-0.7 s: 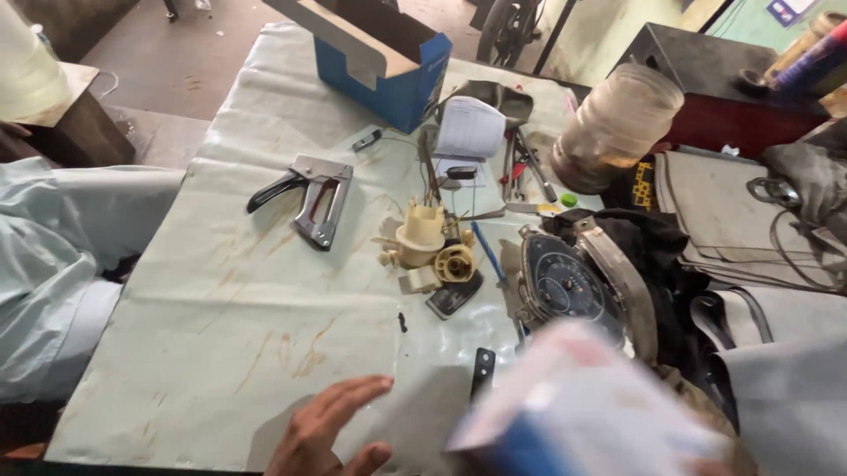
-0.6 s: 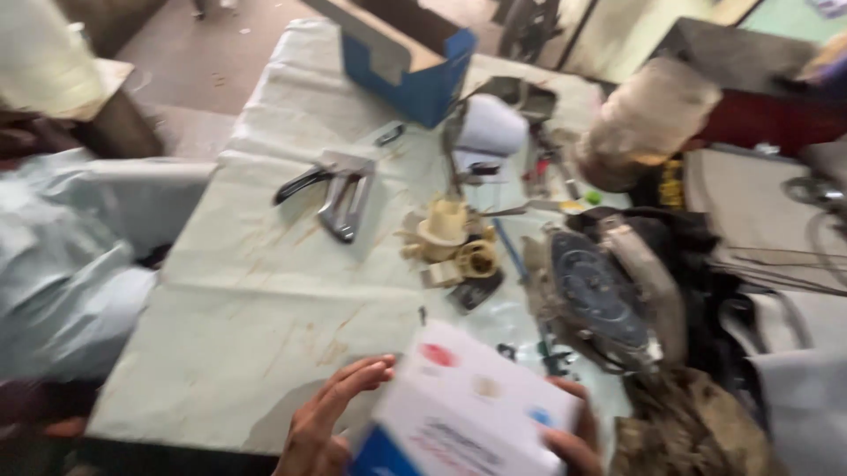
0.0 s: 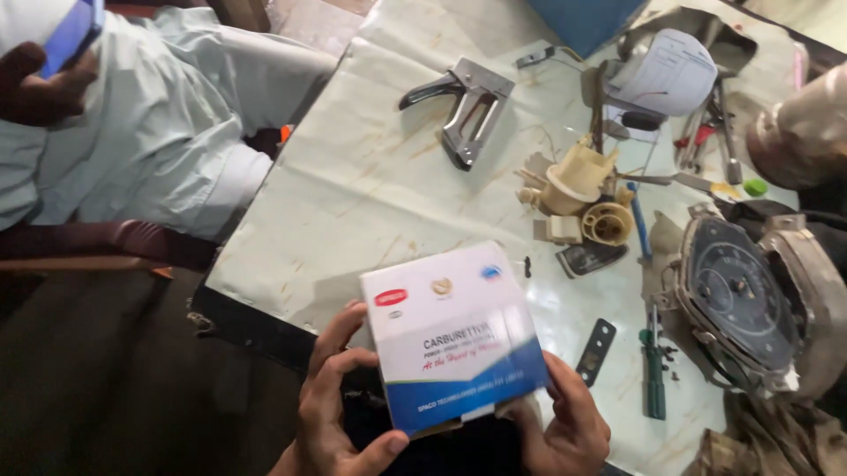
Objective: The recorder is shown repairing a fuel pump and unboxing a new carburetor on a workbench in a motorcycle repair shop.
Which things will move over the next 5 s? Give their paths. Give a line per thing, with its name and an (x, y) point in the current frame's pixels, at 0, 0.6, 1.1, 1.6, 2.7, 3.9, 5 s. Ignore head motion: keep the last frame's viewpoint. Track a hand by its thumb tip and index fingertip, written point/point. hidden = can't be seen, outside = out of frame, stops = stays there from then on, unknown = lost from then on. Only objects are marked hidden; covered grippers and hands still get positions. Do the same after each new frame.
white and blue carburettor box: (453, 341) (450, 347) (449, 358) (451, 365) (452, 343) (433, 329) (394, 349)
metal carburetor: hidden hidden hidden hidden hidden (438, 363) (593, 354)
left hand: (398, 421)/(380, 357) (414, 432)/(385, 384) (418, 438)/(384, 401) (398, 409)/(371, 370) (461, 303)/(408, 241) (350, 382)/(350, 292) (328, 393)/(313, 352)
right hand: (503, 397)/(542, 355) (484, 428)/(514, 395) (486, 436)/(502, 426) (489, 447)/(508, 440) (499, 398)/(521, 345) (530, 364)/(527, 334) (650, 358)/(628, 310)

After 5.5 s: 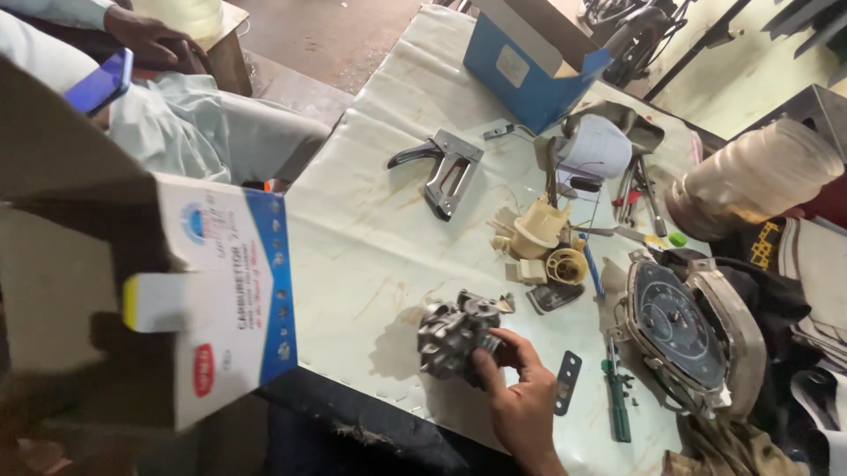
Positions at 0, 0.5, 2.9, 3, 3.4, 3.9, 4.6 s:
white and blue carburettor box: (395, 329) (386, 279) hidden hidden hidden hidden hidden
metal carburetor: (461, 337) (461, 371) (450, 355) (454, 355) (460, 362) (464, 349) (453, 383)
green-handled screwdriver: (615, 390) (615, 390) (615, 390) (615, 390) (621, 399) (560, 424) (522, 446)
right hand: (482, 351)/(493, 331) (474, 391)/(492, 367) unknown

